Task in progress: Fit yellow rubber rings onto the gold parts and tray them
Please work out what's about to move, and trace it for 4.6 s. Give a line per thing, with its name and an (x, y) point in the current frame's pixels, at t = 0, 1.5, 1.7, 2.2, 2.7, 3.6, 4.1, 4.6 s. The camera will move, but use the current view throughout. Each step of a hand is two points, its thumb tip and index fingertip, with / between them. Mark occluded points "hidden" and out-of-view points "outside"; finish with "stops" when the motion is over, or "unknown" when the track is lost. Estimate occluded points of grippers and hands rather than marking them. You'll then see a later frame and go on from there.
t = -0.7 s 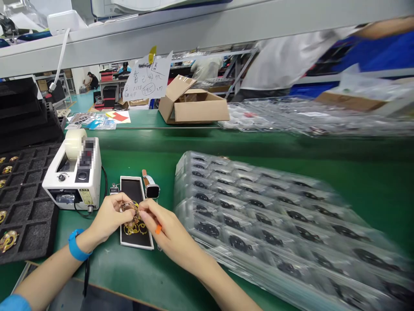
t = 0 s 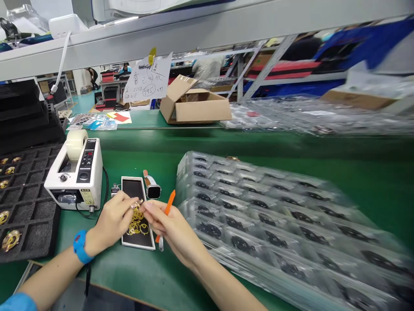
orange plastic stick: (166, 215) (165, 209) (165, 210) (165, 210) (164, 210) (158, 220) (146, 149) (208, 177)
gold watch case: (136, 206) (139, 206) (138, 207) (138, 207) (137, 208) (132, 227) (130, 157) (160, 160)
gold watch case: (11, 240) (11, 240) (11, 240) (11, 240) (11, 240) (11, 240) (37, 228) (67, 214)
left hand: (132, 203)/(141, 202) (138, 205)/(134, 216) (138, 206)/(133, 217) (136, 206)/(131, 217) (134, 204)/(128, 214) (133, 244)/(129, 199) unknown
right hand: (143, 199)/(147, 217) (147, 203)/(147, 212) (146, 204)/(147, 214) (146, 204)/(147, 213) (145, 203)/(146, 210) (143, 216)/(143, 224) (136, 153)/(135, 152) (194, 161)/(181, 186)

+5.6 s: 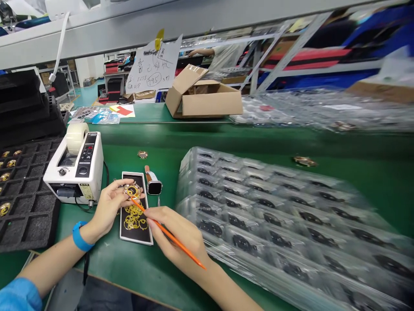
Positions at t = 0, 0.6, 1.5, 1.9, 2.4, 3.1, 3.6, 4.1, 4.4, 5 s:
orange plastic stick: (167, 232) (181, 222) (210, 225) (168, 240) (162, 225) (150, 210) (222, 235) (344, 175) (320, 173) (300, 160)
gold watch case: (132, 192) (137, 200) (133, 200) (135, 205) (137, 212) (118, 183) (120, 185) (121, 187) (124, 185) (132, 192)
left hand: (133, 194)/(134, 182) (134, 201)/(144, 187) (141, 200)/(135, 191) (144, 203)/(141, 197) (140, 214)/(150, 199) (123, 185)/(119, 172) (123, 187)/(121, 177) (124, 186)/(121, 178) (125, 186)/(122, 178) (131, 193)/(132, 180)
right hand: (151, 219)/(139, 219) (159, 214)/(149, 215) (193, 212)/(170, 210) (158, 217)/(149, 211) (150, 204)/(146, 206) (139, 209)/(150, 220) (189, 227)/(183, 229) (335, 178)/(351, 187) (304, 165)/(330, 180) (277, 158)/(270, 163)

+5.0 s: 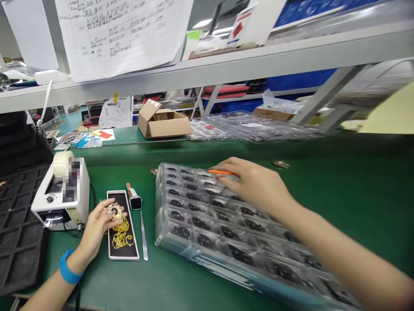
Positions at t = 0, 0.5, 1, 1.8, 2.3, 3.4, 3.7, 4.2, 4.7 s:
orange plastic stick: (223, 173) (143, 218) (153, 229) (150, 220) (144, 222) (148, 245) (147, 237) (146, 242) (144, 237)
gold watch case: (115, 211) (117, 214) (120, 215) (125, 222) (124, 221) (121, 222) (120, 226) stops
left hand: (115, 212)/(115, 200) (124, 221)/(122, 225) (122, 219)/(123, 200) (130, 229)/(131, 206) (130, 224)/(130, 212) (127, 224)/(118, 223) (131, 225)/(127, 219) (126, 230)/(130, 221) (129, 225)/(124, 223)
right hand: (211, 173)/(209, 176) (126, 217)/(125, 226) (134, 222)/(129, 225) (130, 220)/(130, 226) (130, 219)/(129, 225) (132, 228)/(122, 225) (131, 224)/(123, 222) stops

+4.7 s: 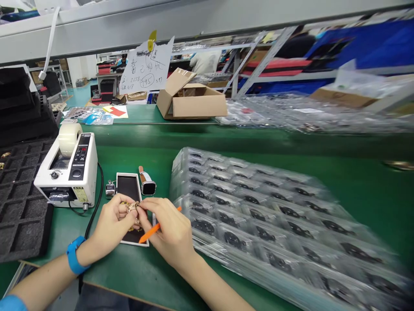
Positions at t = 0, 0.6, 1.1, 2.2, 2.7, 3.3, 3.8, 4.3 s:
orange plastic stick: (160, 225) (162, 231) (158, 226) (160, 219) (161, 218) (160, 213) stops
left hand: (142, 211)/(135, 207) (136, 215)/(129, 211) (137, 213)/(130, 211) (87, 212)/(90, 207) (75, 192)/(75, 199) (131, 210)/(126, 222) (132, 216)/(125, 226) (132, 214)/(125, 224)
right hand: (142, 208)/(138, 210) (141, 213)/(140, 222) (138, 211)/(144, 225) (134, 210)/(140, 222) (144, 210)/(141, 216) (144, 208)/(146, 217) (143, 212)/(146, 220) (142, 212)/(143, 220)

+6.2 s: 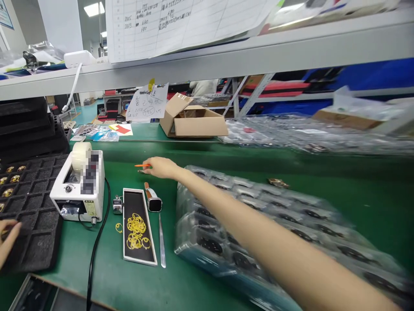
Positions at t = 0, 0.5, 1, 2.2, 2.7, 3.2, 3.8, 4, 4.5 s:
orange plastic stick: (148, 166) (173, 165) (228, 216) (175, 271) (159, 245) (154, 234) (155, 235) (150, 237) (318, 199)
gold watch case: (142, 169) (175, 170) stops
gold watch case: (6, 232) (29, 229) (81, 222) (134, 211) (139, 216) (140, 228) (131, 208) (132, 206) (135, 210)
right hand: (144, 170)/(145, 173) (166, 167)/(163, 171) (218, 195)/(190, 212) (157, 249)/(146, 244) (157, 228)/(147, 225) (150, 221)/(145, 224) (144, 229)/(150, 240) (148, 240)/(141, 236) (303, 203)/(312, 209)

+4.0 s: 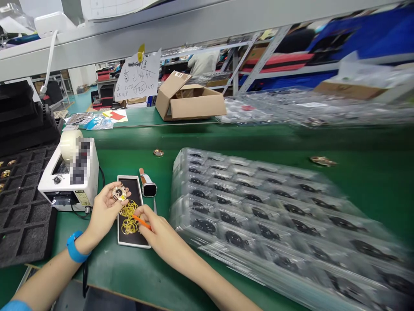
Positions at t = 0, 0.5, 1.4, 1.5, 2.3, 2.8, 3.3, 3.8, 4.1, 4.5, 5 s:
orange plastic stick: (143, 222) (309, 171) (163, 213) (160, 209) (164, 207) (158, 208) (150, 209) (154, 245) (159, 225) (157, 227) (154, 230)
gold watch case: (120, 194) (121, 197) (129, 204) (127, 201) (133, 206) (134, 207) (131, 206) (126, 204) (131, 211) (131, 216) (129, 215)
left hand: (127, 200)/(121, 185) (124, 202)/(124, 188) (136, 210)/(135, 205) (136, 208)/(134, 209) (137, 211)/(142, 196) (140, 211)/(141, 198) (136, 205)/(135, 199) (132, 206)/(129, 210) (138, 206)/(134, 209) (140, 212)/(139, 201) (134, 214)/(137, 203)
right hand: (141, 225)/(134, 222) (294, 177)/(303, 182) (140, 203)/(140, 212) (136, 203)/(137, 212) (140, 206)/(141, 213) (139, 204)/(139, 214) (136, 203)/(137, 209) (138, 219)/(129, 217) (142, 207)/(135, 205) (142, 210)/(133, 207) (140, 213)/(134, 209)

